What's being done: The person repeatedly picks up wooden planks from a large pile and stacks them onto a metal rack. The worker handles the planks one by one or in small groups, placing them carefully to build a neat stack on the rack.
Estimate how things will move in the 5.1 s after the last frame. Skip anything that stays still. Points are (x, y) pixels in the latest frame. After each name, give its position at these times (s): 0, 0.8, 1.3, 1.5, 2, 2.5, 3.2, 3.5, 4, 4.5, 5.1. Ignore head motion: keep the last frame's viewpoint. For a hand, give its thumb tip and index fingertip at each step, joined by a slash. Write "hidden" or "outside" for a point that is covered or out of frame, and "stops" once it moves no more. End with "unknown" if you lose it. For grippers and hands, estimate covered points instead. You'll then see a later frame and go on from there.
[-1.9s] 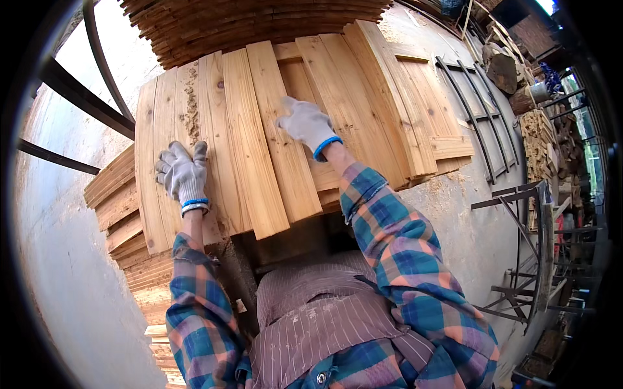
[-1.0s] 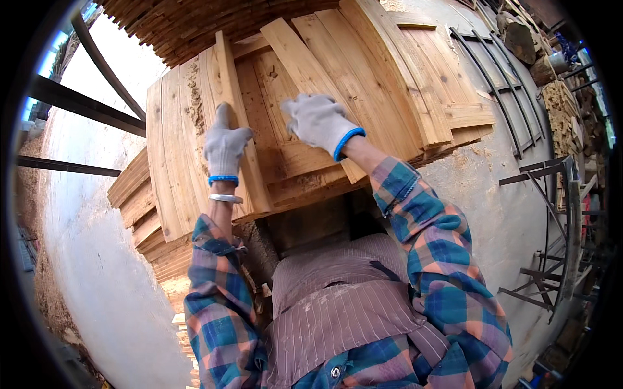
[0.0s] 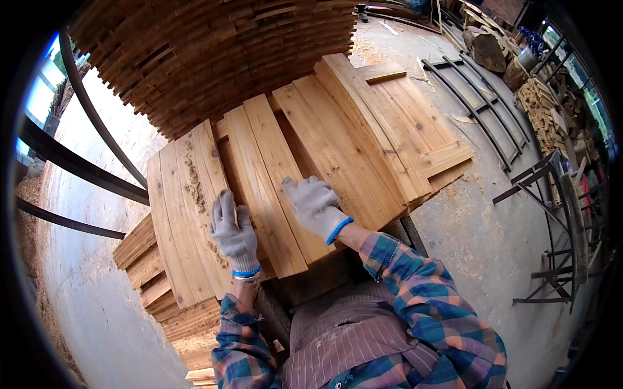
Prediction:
light wooden plank: (285, 177) (256, 186) stops
wide wooden planks: (336, 151) (336, 151) (336, 151) (336, 151) (336, 151) (326, 154) (291, 168) stops
small bunch of planks: (378, 126) (371, 124) (400, 116) (382, 122) (381, 125) (384, 122) (367, 132) (369, 132) (366, 124) hidden hidden
left hand: (244, 208)/(228, 192) (327, 148)/(285, 146) (260, 189)/(232, 178) (262, 189)/(235, 177) (321, 164)/(287, 150) (317, 155)/(297, 154) (274, 170)/(252, 162) (273, 173)/(252, 164) (180, 199)/(159, 206) (168, 230)/(154, 247) (150, 253)/(150, 250)
right hand: (294, 200)/(295, 181) (361, 134)/(371, 97) (399, 120)/(406, 95) (382, 125)/(390, 101) (374, 124)/(387, 96) (376, 125)/(389, 94) (353, 133)/(371, 100) (359, 132)/(375, 98) (357, 122)/(365, 100) (411, 102)/(411, 89) (236, 175)/(224, 155)

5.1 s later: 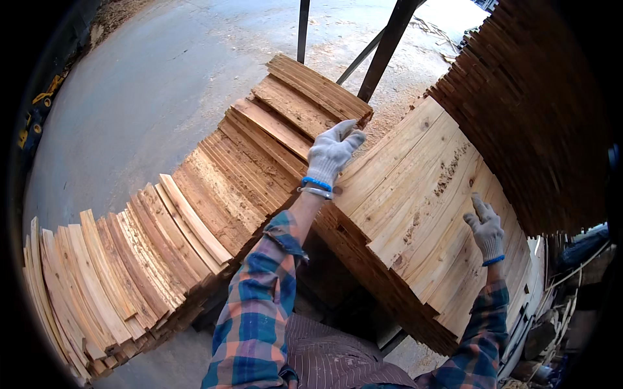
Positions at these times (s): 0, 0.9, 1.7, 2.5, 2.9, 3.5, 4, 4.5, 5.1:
narrow wooden plank: hidden hidden hidden hidden (314, 92) (411, 221) (414, 232) (457, 158) (459, 138)
left hand: (368, 133)/(353, 123) (279, 216)/(277, 213) (270, 238)/(267, 239) (272, 216)/(270, 220) (271, 141)/(276, 143) (401, 264)/(409, 238) (391, 269)/(390, 255) (426, 260)/(431, 220) (419, 217)/(419, 189)
right hand: (467, 216)/(475, 196) (353, 115)/(363, 88) (354, 108)/(359, 90) (354, 109)/(355, 86) (323, 93)/(330, 101) (477, 315)/(469, 285) (426, 274)/(443, 223) (467, 176)/(467, 146) (439, 237)/(456, 194)

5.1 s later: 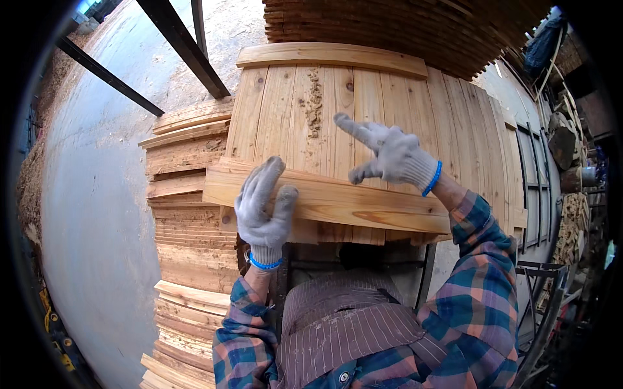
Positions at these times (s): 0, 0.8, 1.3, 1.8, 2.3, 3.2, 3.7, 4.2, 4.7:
grained wooden plank: (326, 209) (377, 202) (364, 190) (361, 184) (333, 187) (306, 216) (339, 178) stops
yellowish grained plank: (326, 194) (387, 265) (388, 265) (393, 255) (438, 167) (399, 142) stops
left hand: (295, 189)/(276, 164) (325, 213)/(333, 176) (312, 212)/(321, 161) (311, 213)/(327, 160) (316, 221)/(314, 170) (322, 222)/(310, 181) (259, 260)/(228, 246) (246, 341)/(253, 330) (237, 331)/(243, 318)
right hand: (351, 176)/(341, 119) (408, 273)/(421, 246) (356, 254)/(388, 241) (368, 251)/(389, 237) (429, 213)/(459, 152) (504, 178)/(503, 177) (316, 228)/(306, 171) (248, 277)/(255, 283) (243, 278)/(248, 282)

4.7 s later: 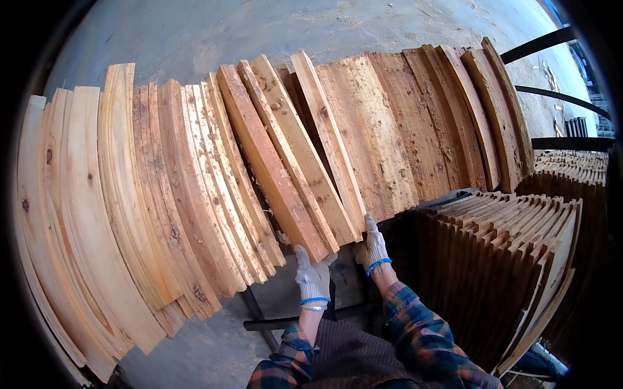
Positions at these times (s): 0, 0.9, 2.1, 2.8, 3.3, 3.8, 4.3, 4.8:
bundle of wooden planks: (290, 156) (307, 223) (551, 278) (554, 295) stops
pale wooden plank: hidden hidden (551, 309) (552, 325) (523, 383) (482, 383) (486, 379) outside
knotty wooden planks: hidden hidden hidden hidden (530, 362) (491, 374) stops
left hand: (293, 251)/(301, 237) (284, 275)/(297, 268) (555, 292)/(568, 259) (564, 314)/(569, 284) (533, 367)/(538, 359) (478, 385)/(488, 381) (502, 357)/(514, 349) (527, 352)/(537, 341)
right hand: (366, 217)/(354, 219) (366, 256)/(346, 261) (560, 290)/(550, 280) (557, 304)/(556, 301) (532, 375)/(534, 365) (482, 383)/(482, 378) (488, 377)/(485, 376) outside

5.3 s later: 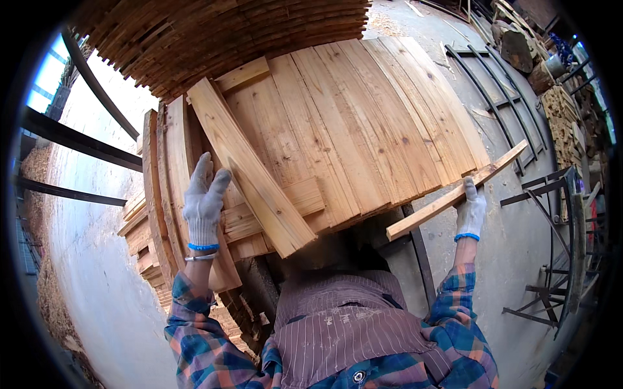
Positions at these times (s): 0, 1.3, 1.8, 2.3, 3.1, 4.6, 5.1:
yellowish grained plank: (248, 170) (248, 170) (248, 170) (263, 176) (414, 160) (402, 162) (402, 162)
bundle of wooden planks: (175, 194) (175, 194) (175, 194) (175, 194) (175, 194) (190, 193) (179, 194)
pale wooden plank: (459, 190) (350, 51) (345, 50) stops
pair of wooden planks: hidden hidden hidden hidden hidden (214, 179) (193, 188)
left hand: (223, 171)/(206, 155) (256, 89)/(243, 64) (265, 75)/(244, 58) (221, 203)/(192, 169) (227, 221)/(204, 191) (193, 187)/(160, 178) (162, 203)/(155, 187)
right hand: (468, 177)/(469, 175) (378, 53)/(345, 40) (366, 55)/(342, 41) (245, 156)/(256, 121) (415, 185)/(396, 133) (205, 177)/(225, 148) (180, 197)/(205, 163)

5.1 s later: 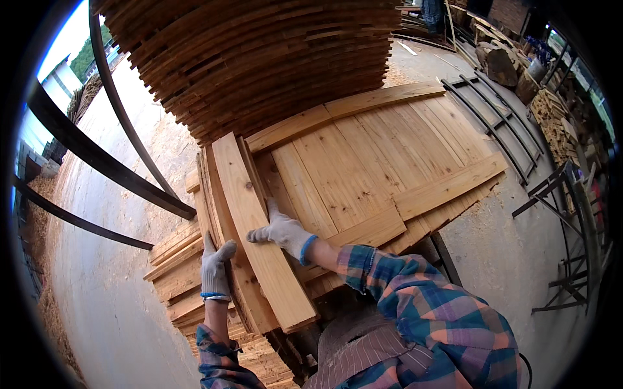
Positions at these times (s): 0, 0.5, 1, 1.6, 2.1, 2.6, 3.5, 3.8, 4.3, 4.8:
bundle of wooden planks: (253, 233) (232, 233) (222, 237) (214, 237) (210, 242) (215, 235) (215, 245) (227, 252) stops
pair of wooden planks: (263, 229) (294, 201) (318, 186) (330, 182) (322, 198) (361, 178) (234, 225) (220, 247) (217, 244) (215, 250)
left hand: (230, 244)/(213, 228) (223, 240)/(218, 231) (236, 236)/(201, 213) (226, 235)/(194, 217) (211, 235)/(197, 234) (204, 228)/(203, 237) (195, 231)/(206, 243) (215, 241)/(210, 238) (209, 239)/(210, 240) (186, 271)/(172, 272)
right hand: (252, 237)/(270, 204) (284, 201)/(297, 173) (311, 188)/(318, 139) (308, 183)/(325, 152) (286, 193)/(302, 162) (355, 174)/(353, 156) (207, 212)/(238, 185) (226, 257)/(225, 239) (226, 266)/(218, 246) (228, 259)/(215, 243)

